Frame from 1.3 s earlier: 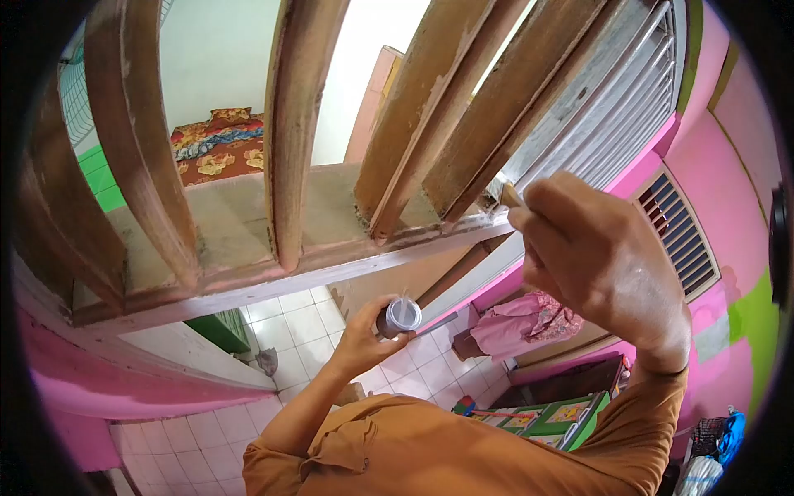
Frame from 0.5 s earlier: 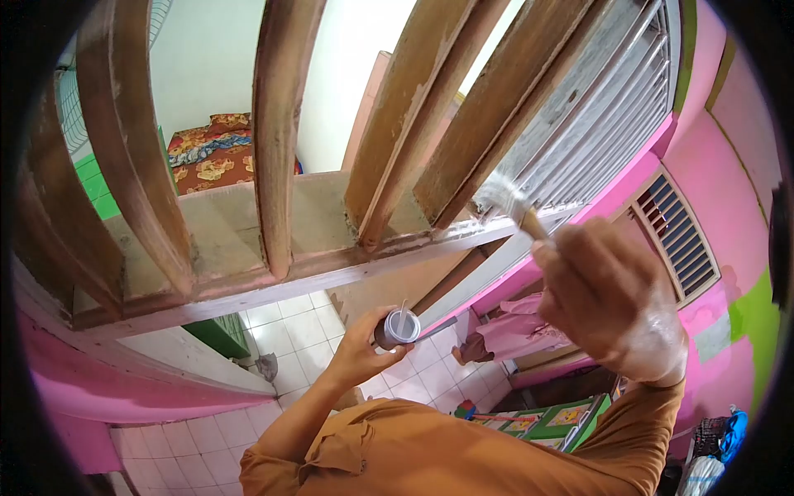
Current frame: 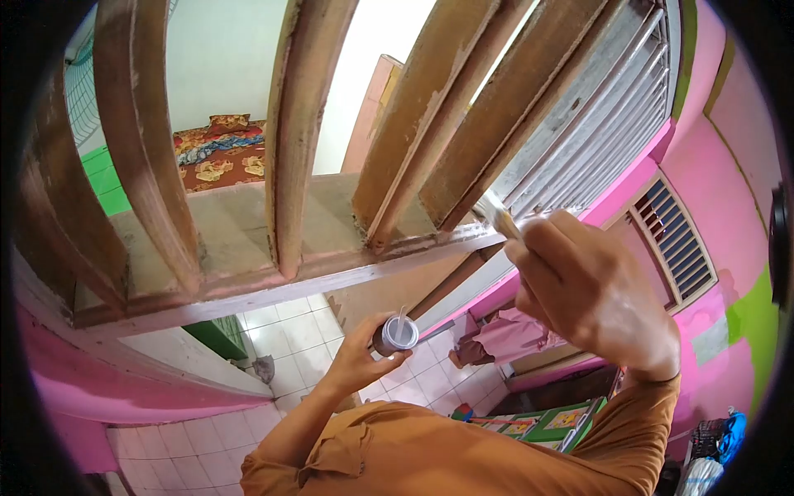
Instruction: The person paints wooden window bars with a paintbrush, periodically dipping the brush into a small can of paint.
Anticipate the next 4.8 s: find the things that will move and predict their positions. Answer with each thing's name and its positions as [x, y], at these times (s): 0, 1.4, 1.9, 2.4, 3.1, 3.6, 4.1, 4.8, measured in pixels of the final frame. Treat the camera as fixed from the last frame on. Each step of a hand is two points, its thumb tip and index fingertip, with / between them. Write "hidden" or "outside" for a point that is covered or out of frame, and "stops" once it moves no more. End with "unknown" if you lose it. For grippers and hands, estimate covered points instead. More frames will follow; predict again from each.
wooden-handled paintbrush: [506, 223] [609, 196] [685, 59] [728, 94] [711, 90] [722, 94] [729, 97] [721, 96]
small paint can: [396, 335] [393, 340] [395, 340] [387, 343] [392, 348] stops
left hand: [408, 356]/[399, 317] [405, 361]/[393, 323] [406, 360]/[395, 323] [401, 362]/[387, 324] [409, 365]/[388, 329] stops
right hand: [536, 291]/[527, 256] [636, 248]/[643, 221] [708, 101]/[708, 76] [737, 139]/[741, 123] [704, 125]/[717, 114] [710, 130]/[730, 126] [711, 125]/[737, 128] [706, 127]/[726, 122]

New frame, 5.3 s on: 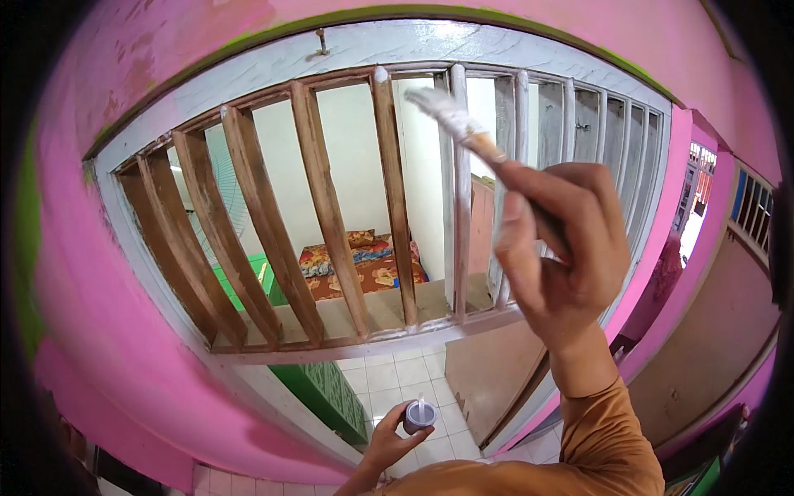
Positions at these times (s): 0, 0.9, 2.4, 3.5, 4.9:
wooden-handled paintbrush: [485, 149] [425, 121] [422, 94] [513, 112] [580, 361]
small paint can: [419, 417] [416, 417] [416, 418] [421, 417] [456, 405]
left hand: [431, 431]/[418, 404] [428, 430]/[415, 405] [427, 430]/[414, 405] [433, 429]/[420, 404] [467, 419]/[457, 392]
right hand: [518, 189]/[526, 161] [443, 167]/[448, 139] [437, 133]/[430, 104] [525, 176]/[528, 128] [604, 375]/[605, 369]

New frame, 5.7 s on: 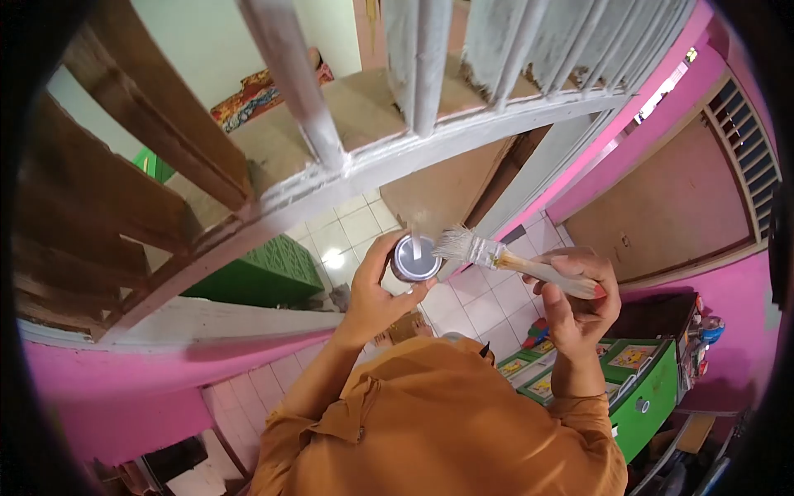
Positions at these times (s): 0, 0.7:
wooden-handled paintbrush: [511, 262] [430, 272]
right hand: [543, 287]/[558, 263] [452, 286]/[436, 264]

